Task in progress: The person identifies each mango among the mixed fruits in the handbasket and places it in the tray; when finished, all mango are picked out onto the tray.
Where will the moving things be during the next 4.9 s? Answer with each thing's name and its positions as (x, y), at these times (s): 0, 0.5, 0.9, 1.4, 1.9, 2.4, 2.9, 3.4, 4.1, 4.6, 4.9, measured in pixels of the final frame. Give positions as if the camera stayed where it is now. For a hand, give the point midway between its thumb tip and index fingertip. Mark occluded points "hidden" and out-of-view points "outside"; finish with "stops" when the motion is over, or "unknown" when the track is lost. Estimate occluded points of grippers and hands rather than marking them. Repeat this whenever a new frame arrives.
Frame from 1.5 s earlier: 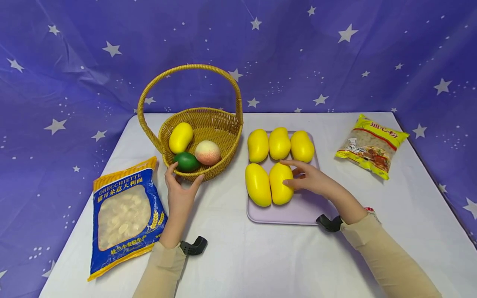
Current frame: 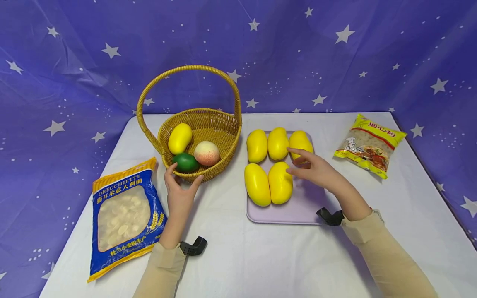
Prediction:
yellow mango: (180, 138) (180, 138) (180, 138) (180, 138) (180, 138) (186, 138) (186, 138) (185, 137) (190, 135) (196, 129) (198, 124)
right hand: (288, 159) (266, 144) (226, 136) (191, 130) (184, 131) (186, 129) (185, 132) (184, 134) (186, 136) (194, 129) (197, 123)

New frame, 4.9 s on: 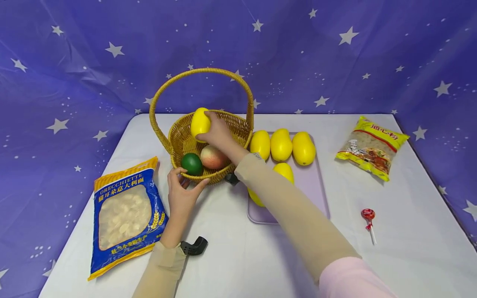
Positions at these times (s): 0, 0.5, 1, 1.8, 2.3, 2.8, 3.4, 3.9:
yellow mango: (200, 124) (204, 121) (224, 126) (278, 154) (301, 174) (312, 184) (308, 187) (307, 186)
right hand: (199, 123) (203, 121) (225, 127) (283, 159) (306, 179) (316, 189) (314, 190) (311, 189)

